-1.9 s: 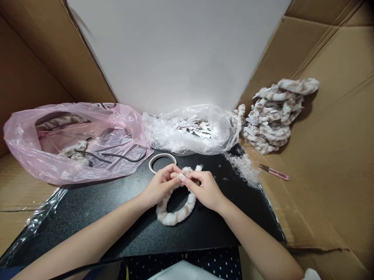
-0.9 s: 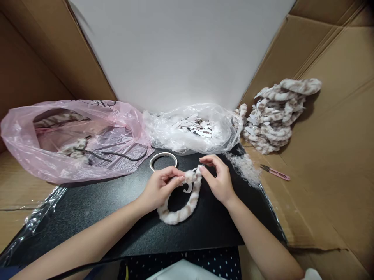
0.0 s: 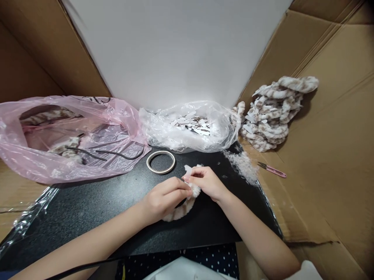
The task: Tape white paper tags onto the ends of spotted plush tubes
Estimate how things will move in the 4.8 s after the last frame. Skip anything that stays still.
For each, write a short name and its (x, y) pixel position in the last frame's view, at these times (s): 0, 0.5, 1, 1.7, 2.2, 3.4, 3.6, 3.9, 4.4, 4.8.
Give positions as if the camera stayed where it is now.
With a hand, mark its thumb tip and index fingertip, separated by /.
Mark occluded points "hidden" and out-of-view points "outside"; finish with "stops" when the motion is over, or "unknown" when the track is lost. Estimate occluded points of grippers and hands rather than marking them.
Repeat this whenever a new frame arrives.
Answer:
spotted plush tube: (180, 212) (179, 219) (180, 217) (180, 213) (180, 217) (176, 219) (176, 220) (176, 222) (177, 217) (178, 211)
left hand: (185, 196)/(195, 196) (185, 184)/(188, 184) (183, 184)/(187, 185) (183, 189)/(191, 188) (185, 184)/(189, 185) (182, 181)/(181, 176) (185, 184)/(183, 183) (184, 185)/(181, 184) (179, 184)/(183, 188) (178, 185)/(180, 187)
right hand: (182, 179)/(185, 182) (183, 174)/(183, 176) (179, 176)/(186, 180) (182, 181)/(188, 181) (186, 177)/(188, 178) (182, 182)/(184, 188) (181, 185)/(184, 189) (181, 193)/(183, 194) (194, 186)/(189, 175) (187, 180)/(191, 186)

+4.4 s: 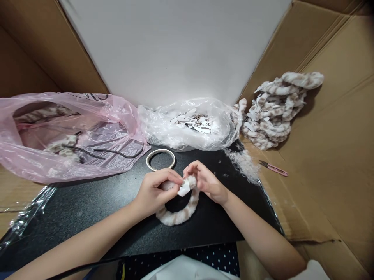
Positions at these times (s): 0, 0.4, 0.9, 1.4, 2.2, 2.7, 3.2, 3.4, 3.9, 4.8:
spotted plush tube: (177, 217) (178, 211) (177, 218) (177, 212) (184, 210) (184, 210) (182, 215) (182, 216) (181, 216) (182, 212)
left hand: (179, 183)/(183, 187) (178, 184)/(181, 186) (177, 179)/(177, 179) (185, 184)/(184, 178) (184, 193)/(189, 197) (184, 189)/(190, 186) (186, 183)/(182, 187) (186, 183)/(181, 187) (186, 184)/(186, 185) (181, 183)/(185, 184)
right hand: (195, 186)/(189, 174) (188, 179)/(192, 185) (173, 190)/(176, 190) (177, 185)/(181, 189) (183, 181)/(184, 186) (186, 175)/(186, 179) (186, 178)/(184, 181) (184, 180)/(182, 184) (184, 183)/(181, 187) (181, 190)/(188, 174)

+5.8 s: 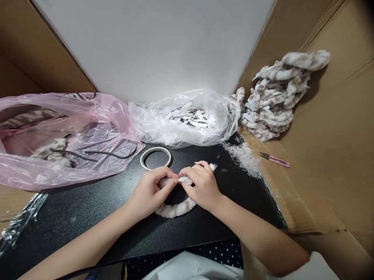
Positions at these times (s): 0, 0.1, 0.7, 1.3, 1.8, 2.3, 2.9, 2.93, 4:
spotted plush tube: (178, 209) (177, 209) (174, 212) (175, 209) (179, 219) (178, 204) (177, 218) (176, 218) (174, 232)
left hand: (179, 180)/(179, 183) (179, 179)/(178, 183) (175, 174)/(172, 175) (175, 173)/(173, 177) (178, 172)/(171, 187) (145, 148)/(155, 158) (168, 162)/(171, 161) (169, 164)/(172, 161) (180, 178)/(178, 169)
right hand: (182, 178)/(180, 179) (182, 177)/(180, 179) (183, 177)/(182, 181) (184, 182)/(184, 170) (198, 157)/(194, 160) (207, 172)/(218, 174) (192, 168)/(191, 162) (190, 169)/(189, 163) (176, 180)/(186, 174)

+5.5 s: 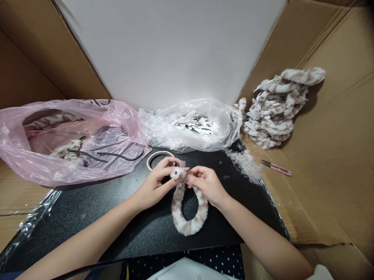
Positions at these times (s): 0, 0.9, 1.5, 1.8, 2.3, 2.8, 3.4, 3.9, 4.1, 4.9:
spotted plush tube: (188, 227) (191, 229) (191, 220) (189, 215) (190, 213) (189, 210) (198, 236) (169, 145) (170, 148) (181, 162)
white tape roll: (161, 162) (161, 162) (161, 162) (161, 162) (161, 162) (161, 162) (159, 163) (175, 167) (178, 177) (177, 176)
left hand: (181, 177)/(187, 175) (187, 196)/(191, 195) (185, 185)/(189, 188) (185, 187)/(186, 185) (183, 179)/(182, 185) (182, 183)/(179, 174) (186, 212)/(199, 219) (160, 181)/(177, 156) (168, 191)/(179, 172) (178, 185)/(185, 179)
right hand: (184, 178)/(188, 177) (184, 184)/(183, 185) (187, 178)/(185, 176) (192, 169)/(192, 174) (193, 168)/(193, 172) (190, 168)/(189, 172) (174, 168)/(168, 169) (194, 167)/(185, 174) (194, 173)/(185, 178) (184, 176)/(189, 174)

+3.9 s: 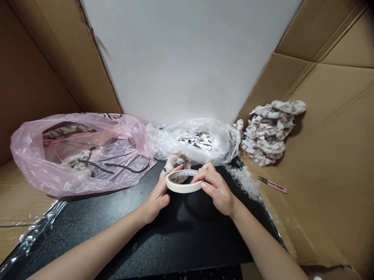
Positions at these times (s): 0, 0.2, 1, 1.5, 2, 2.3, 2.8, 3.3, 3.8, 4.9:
spotted plush tube: (178, 160) (179, 162) (185, 176) (186, 177) (184, 175) (185, 176) (183, 176) (182, 176) (183, 177) (167, 171)
white tape roll: (185, 181) (187, 191) (183, 190) (185, 193) (181, 188) (180, 191) (177, 190) (175, 188) (173, 192) (160, 186)
strip of white tape: hidden hidden hidden hidden hidden hidden hidden (193, 200) (189, 196) (206, 189)
left hand: (170, 194)/(183, 170) (177, 203)/(185, 186) (183, 199)/(189, 194) (185, 200)/(189, 199) (181, 194)/(168, 205) (183, 196)/(167, 207) (182, 194)/(167, 205) (178, 194)/(166, 200) (180, 195)/(173, 206) (174, 196)/(170, 196)
right hand: (202, 181)/(193, 187) (201, 187)/(192, 192) (190, 190)/(194, 188) (191, 188)/(196, 184) (189, 190)/(197, 177) (187, 193)/(197, 180) (186, 195)/(194, 190) (205, 202)/(209, 195) (210, 206)/(211, 195) (213, 199)/(208, 190)

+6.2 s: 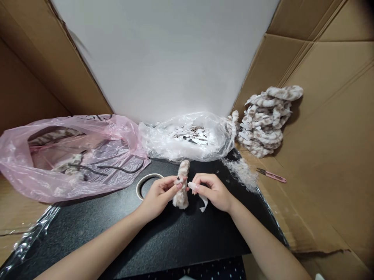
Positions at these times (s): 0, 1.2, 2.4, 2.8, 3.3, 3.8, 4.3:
spotted plush tube: (182, 184) (186, 185) (198, 194) (186, 193) (186, 191) (183, 192) (179, 194)
strip of white tape: (200, 194) (186, 194) (188, 188) (183, 189) (187, 189) (188, 192) (184, 191)
left hand: (185, 185)/(186, 183) (183, 185)/(181, 189) (183, 195)/(188, 200) (185, 191)/(180, 191) (184, 197)/(187, 192) (185, 194)/(186, 195) (186, 190)/(185, 193)
right hand: (192, 185)/(196, 196) (190, 184)/(193, 189) (194, 182)/(184, 184) (184, 197)/(181, 187) (186, 192)/(184, 184) (187, 186)/(182, 187) (187, 189)/(181, 186)

